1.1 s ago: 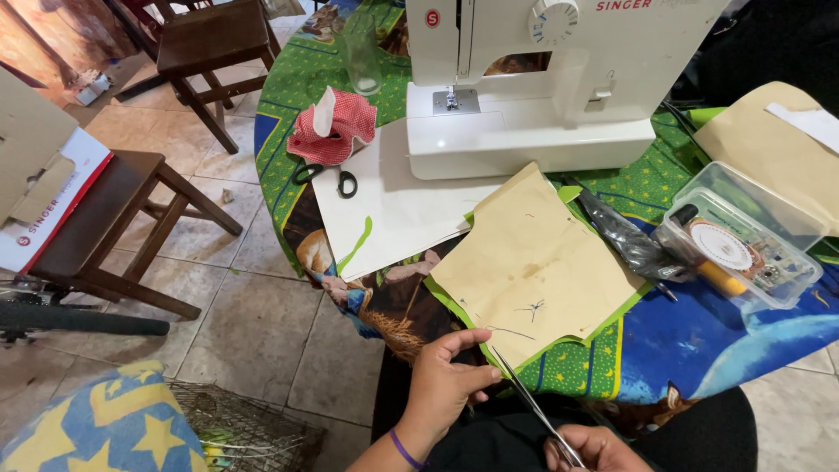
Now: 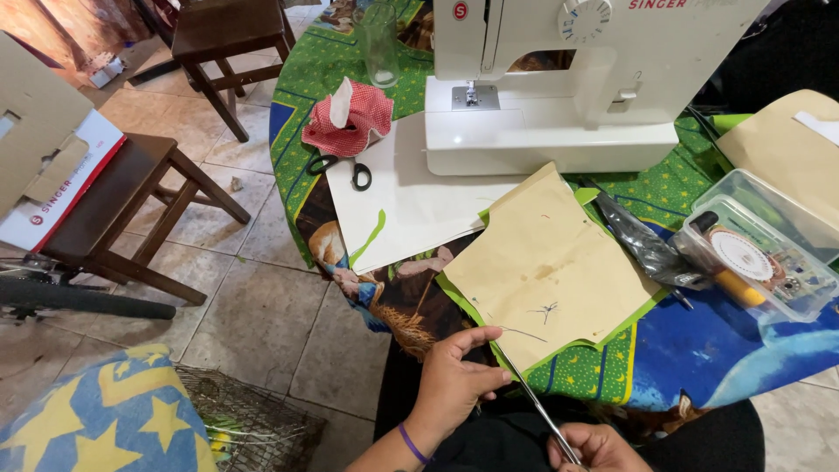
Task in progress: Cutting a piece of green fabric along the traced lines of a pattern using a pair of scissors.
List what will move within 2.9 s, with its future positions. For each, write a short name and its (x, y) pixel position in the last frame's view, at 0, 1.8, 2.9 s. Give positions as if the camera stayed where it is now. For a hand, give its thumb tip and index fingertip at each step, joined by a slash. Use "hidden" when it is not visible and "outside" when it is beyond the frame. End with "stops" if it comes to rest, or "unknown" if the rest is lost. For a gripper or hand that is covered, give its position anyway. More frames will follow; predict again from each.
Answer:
long silver scissors: (543, 414) hidden (619, 318)
tan paper pattern pinned to green fabric: (548, 271) (557, 281) (520, 266)
left hand: (514, 374)/(504, 335) (518, 394)/(516, 377) (516, 398)/(511, 351)

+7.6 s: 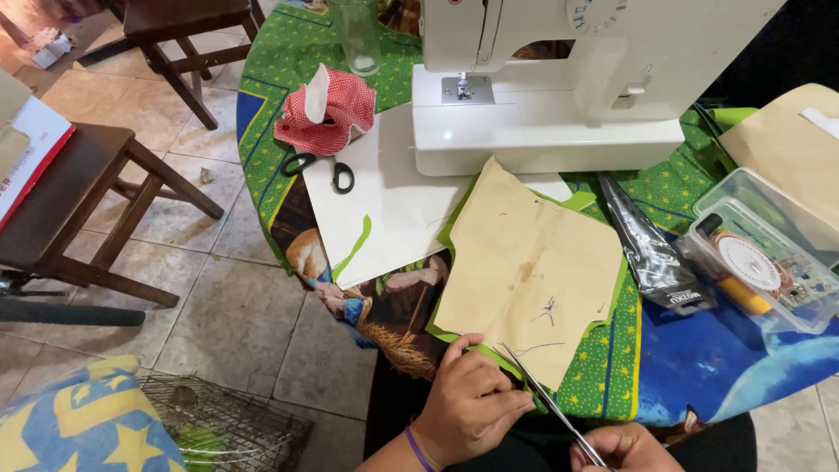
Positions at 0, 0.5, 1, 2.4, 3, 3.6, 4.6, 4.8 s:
long silver scissors: hidden hidden (566, 408) (564, 395) (569, 394) (574, 396) (567, 390) (562, 393)
tan paper pattern pinned to green fabric: (530, 271) (527, 272) (523, 272) (516, 276) (511, 277) (510, 280) (504, 289) (509, 289)
left hand: (536, 400)/(527, 402) (533, 398)/(525, 405) (527, 397)/(520, 402) (529, 412)/(522, 411) (520, 428)/(514, 408) (472, 400)/(453, 321) (469, 410)/(447, 334) (457, 387)/(447, 326)

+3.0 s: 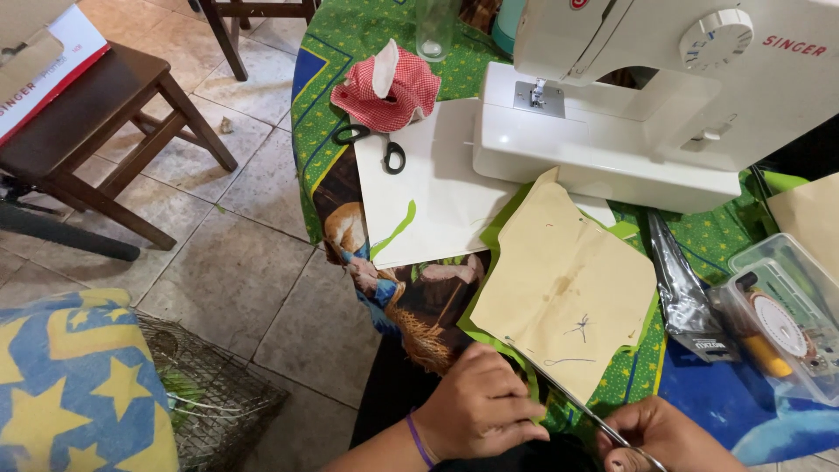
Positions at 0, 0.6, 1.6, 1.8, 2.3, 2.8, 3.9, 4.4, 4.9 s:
long silver scissors: (583, 410) (587, 413) (583, 407) (580, 408) (573, 403) (569, 404) (555, 402) (555, 395) (560, 396)
tan paper pattern pinned to green fabric: (564, 286) (562, 288) (553, 296) (554, 297) (550, 301) (548, 303) stops
left hand: (549, 434)/(544, 413) (502, 398)/(492, 317) (495, 407)/(484, 329) (482, 383)/(482, 321) (445, 359)/(478, 307) stops
right hand: (604, 457)/(628, 465) (610, 463)/(634, 465) (606, 452)/(632, 453) (600, 452)/(638, 451) (600, 449)/(619, 449) (601, 456)/(627, 449) (589, 439)/(603, 445) (584, 439)/(604, 439) (592, 439)/(608, 442)

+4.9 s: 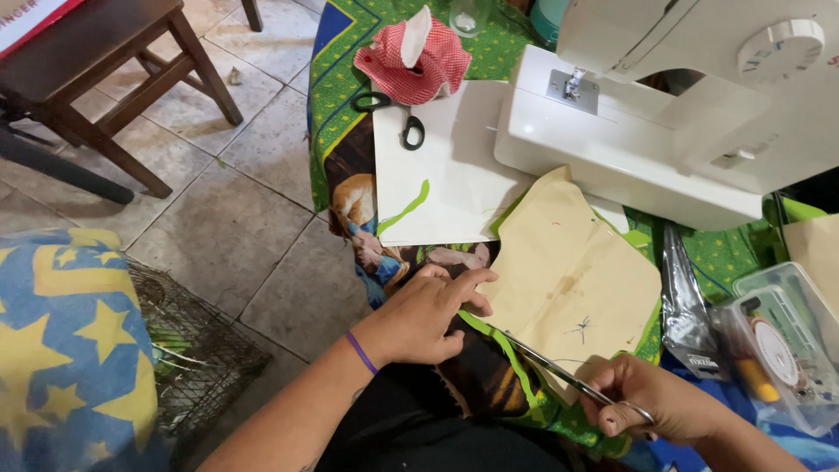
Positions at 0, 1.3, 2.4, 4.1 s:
long silver scissors: (570, 379) (644, 293) (676, 329) (591, 416)
tan paper pattern pinned to green fabric: (568, 283) (576, 270) (611, 283) (469, 274)
left hand: (460, 333)/(495, 283) (571, 394)/(578, 331) (630, 409)/(607, 336) (426, 272)/(420, 245)
right hand: (601, 422)/(611, 428) (624, 334)/(653, 291) (627, 348)/(641, 351) (590, 465)/(586, 457)

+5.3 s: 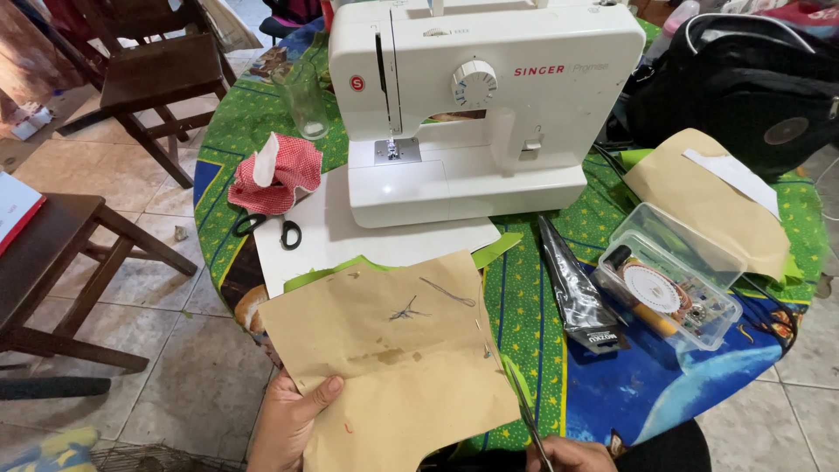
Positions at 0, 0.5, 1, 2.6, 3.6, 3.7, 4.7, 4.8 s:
long silver scissors: (532, 430) (533, 428) (533, 427) (532, 417) (534, 415) (534, 415) (570, 404) (599, 398)
right hand: (521, 468)/outside (526, 464)/outside (541, 469)/(535, 469) (551, 463)/(539, 467) (547, 459)/(536, 459) (546, 457)/(536, 458) (538, 452)/(552, 453) (550, 445)/(561, 425)

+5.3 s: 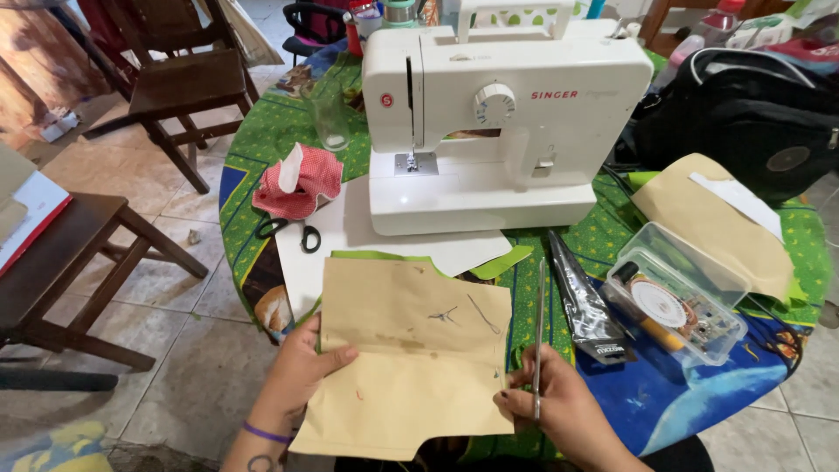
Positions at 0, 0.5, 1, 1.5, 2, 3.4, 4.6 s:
long silver scissors: (539, 347) (524, 346) (536, 352) (535, 340) (536, 345) (565, 341) (551, 340)
tan paper pattern pinned to green fabric: (406, 351) (410, 361) (418, 357) (421, 347) (424, 342) (461, 339) (451, 340)
left hand: (357, 351)/(352, 313) outside/(470, 405) (462, 434)/(478, 417) (461, 430)/(475, 411) (470, 441)/(474, 410) (391, 380)/(372, 360) (515, 439)/(501, 358)
right hand: (500, 395)/(530, 376) (500, 398)/(522, 383) (511, 396)/(532, 384) (508, 383)/(532, 375) (514, 386)/(533, 378) (540, 386)/(564, 377) (538, 391)/(552, 381)

